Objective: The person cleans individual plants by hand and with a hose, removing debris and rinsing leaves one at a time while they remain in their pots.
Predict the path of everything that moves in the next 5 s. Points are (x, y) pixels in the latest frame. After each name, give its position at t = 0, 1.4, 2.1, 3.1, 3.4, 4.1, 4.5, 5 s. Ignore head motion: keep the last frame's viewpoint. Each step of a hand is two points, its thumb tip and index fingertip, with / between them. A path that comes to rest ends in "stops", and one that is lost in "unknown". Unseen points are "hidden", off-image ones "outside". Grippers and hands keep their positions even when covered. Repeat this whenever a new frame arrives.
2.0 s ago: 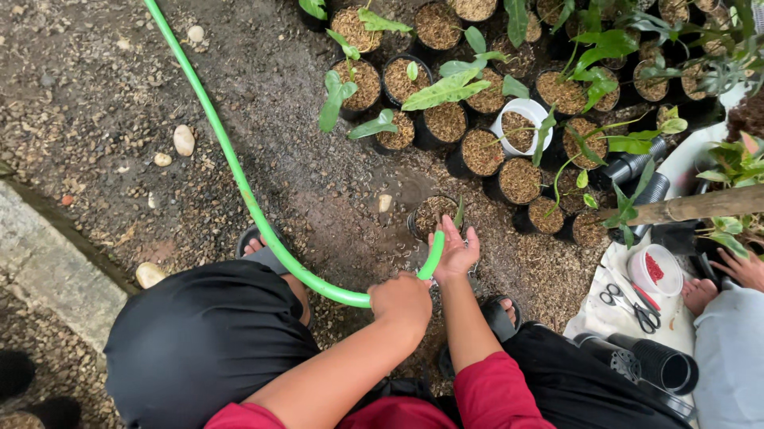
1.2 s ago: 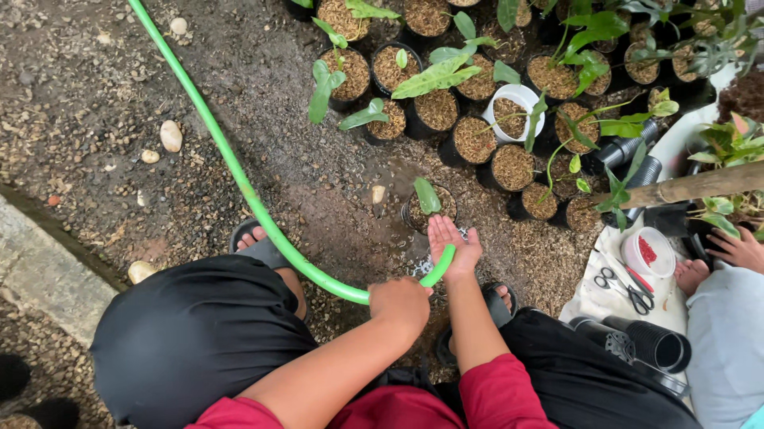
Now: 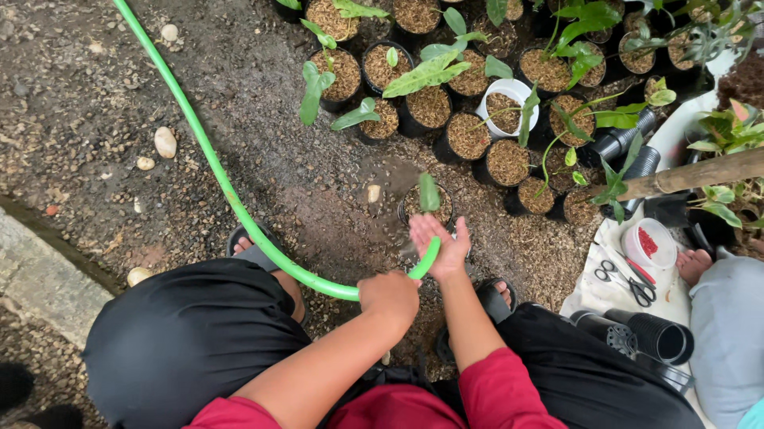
green garden hose: (229, 193) (222, 171) (232, 161) (234, 136) (218, 123) (219, 128) (211, 114) (199, 100)
left hand: (409, 280)/(394, 287) (419, 280)/(402, 290) (415, 280)/(392, 285) (410, 282)/(386, 286) (401, 271)/(381, 276) (383, 281)/(385, 274) (398, 225)/(393, 221) (410, 231)/(401, 222)
right hand: (463, 216)/(427, 212) (475, 220)/(436, 212) (477, 210)/(447, 203) (454, 222)/(455, 216) (451, 228)/(445, 220) (428, 249)/(429, 231) (412, 268)/(409, 247) (413, 269)/(408, 250)

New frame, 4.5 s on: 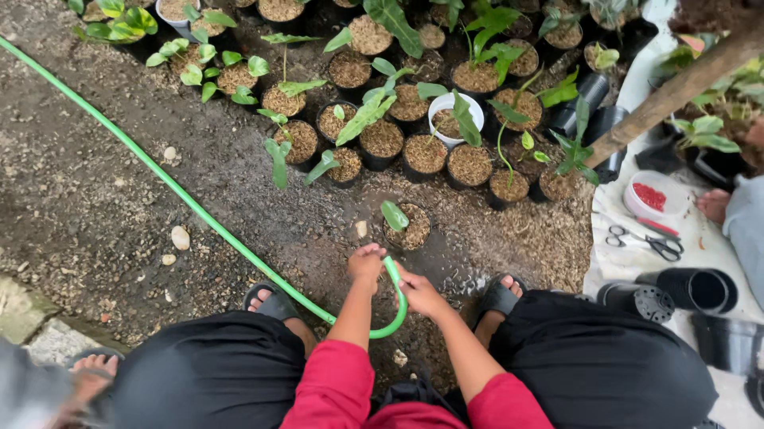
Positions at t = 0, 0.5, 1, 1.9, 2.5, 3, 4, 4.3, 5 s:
black pot with single-leaf plant: (408, 226) (408, 226) (408, 226) (408, 226) (408, 226) (408, 230) (384, 183) stops
left hand: (382, 250)/(378, 247) (393, 251)/(386, 246) (397, 257)/(385, 252) (390, 249)/(384, 243) (380, 238)/(376, 230) (387, 238)/(384, 231) (364, 196)/(359, 191) (361, 202)/(359, 197) (276, 173)/(272, 167)
right hand: (399, 283)/(393, 266) (399, 284)/(393, 268) (421, 278)/(423, 268) (415, 277)/(416, 259) (442, 237)/(447, 231) (428, 232)/(432, 225) (405, 187)/(410, 183) (403, 187)/(410, 184) (327, 148)/(330, 144)

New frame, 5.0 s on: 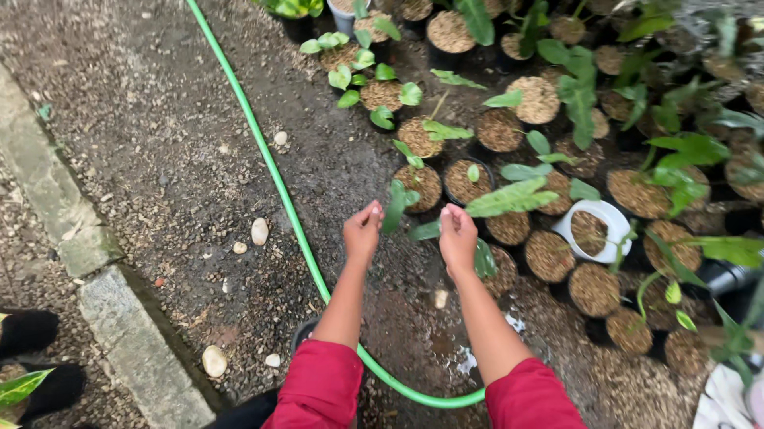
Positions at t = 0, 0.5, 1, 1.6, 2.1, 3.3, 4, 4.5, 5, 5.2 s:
black pot with three-leaf plant: (372, 27) (372, 27) (372, 27) (372, 27) (372, 27) outside (411, 14) (485, 69) (624, 210) (624, 244)
left hand: (377, 211)/(375, 202) (347, 145)/(346, 140) (312, 77)/(312, 70) (301, 20)/(312, 23) (342, 11)/(347, 17) outside (365, 18)/(375, 15) (443, 76)/(447, 69) (583, 206)/(567, 203) (576, 236)/(556, 224)
right hand: (445, 212)/(448, 206) (404, 132)/(406, 128) (380, 60)/(380, 58) (409, 24)/(410, 27) (403, 57)/(404, 50) (398, 23)/(407, 13) (454, 61)/(465, 49) (521, 119)/(525, 107) (638, 244)/(645, 234) (637, 283)/(646, 269)

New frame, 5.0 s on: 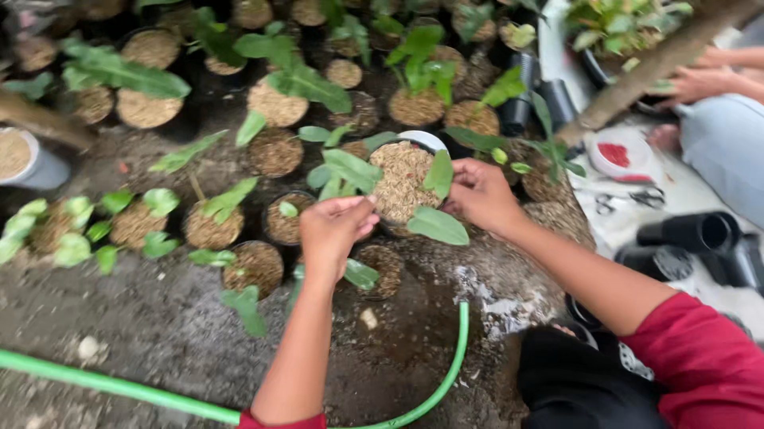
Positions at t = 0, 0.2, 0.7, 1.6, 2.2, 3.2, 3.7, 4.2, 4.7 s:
green garden hose: (179, 403) (179, 403) (179, 403) (179, 403) outside outside outside outside outside
black pot with three-leaf plant: (403, 182) (428, 205) (450, 288) (435, 319) stops
left hand: (375, 201)/(366, 200) (396, 226)/(378, 219) (427, 306)/(419, 299) (416, 340)/(402, 336) (436, 389)/(446, 381) (473, 423)/outside (482, 424)/outside outside (473, 426)/(461, 428)
right hand: (443, 184)/(441, 169) (470, 212)/(467, 191) (484, 294)/(485, 278) (467, 326)/(460, 302) (479, 343)/(448, 333) (475, 335)/(468, 329) (459, 330)/(438, 333) (456, 315)/(435, 317) (460, 308)/(435, 313)

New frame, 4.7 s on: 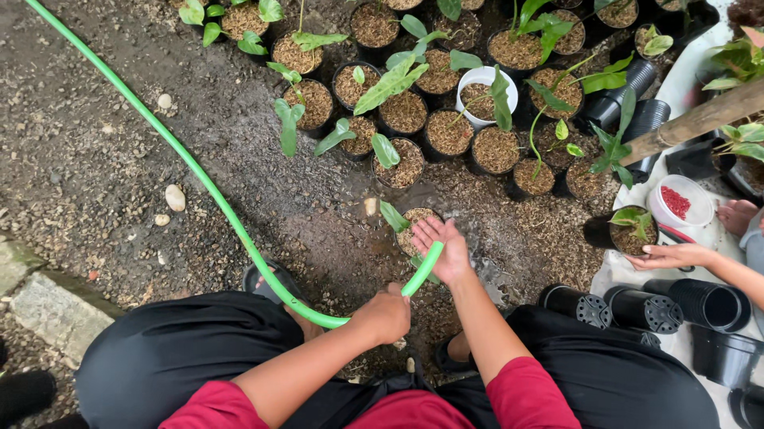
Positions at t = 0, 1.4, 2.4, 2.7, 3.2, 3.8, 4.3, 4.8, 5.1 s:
left hand: (405, 296)/(395, 301) (407, 294)/(391, 299) (406, 304)/(391, 308) (405, 307)/(390, 311) (404, 307)/(387, 310) (403, 306)/(387, 310) (401, 304)/(384, 308) (394, 303)/(378, 308) (394, 308)/(377, 310)
right hand: (450, 220)/(428, 218) (481, 212)/(451, 206) (447, 245)/(450, 218) (440, 248)/(444, 228) (445, 229)/(418, 236) (432, 228)/(420, 226) (429, 256)/(424, 231) (429, 259)/(431, 249) (422, 265)/(423, 254)

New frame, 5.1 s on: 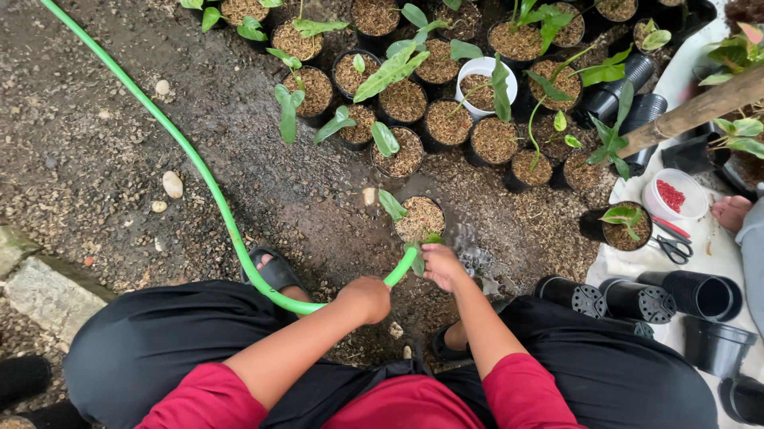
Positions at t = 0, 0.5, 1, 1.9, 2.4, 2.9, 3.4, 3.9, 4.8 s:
left hand: (393, 295)/(376, 297) (387, 295)/(371, 297) (380, 275)/(365, 282) (385, 267)/(369, 274) (392, 281)/(374, 285) (393, 288)/(375, 292) (394, 282)/(377, 287) (390, 277)/(372, 282) (389, 277)/(373, 284)
right hand: (421, 255)/(421, 245) (438, 221)/(428, 227) (432, 241)/(429, 240) (419, 254)/(413, 233) (420, 255)/(415, 234) (445, 227)/(441, 230) (437, 223)/(417, 224) (447, 221)/(416, 219) (454, 219)/(425, 215)

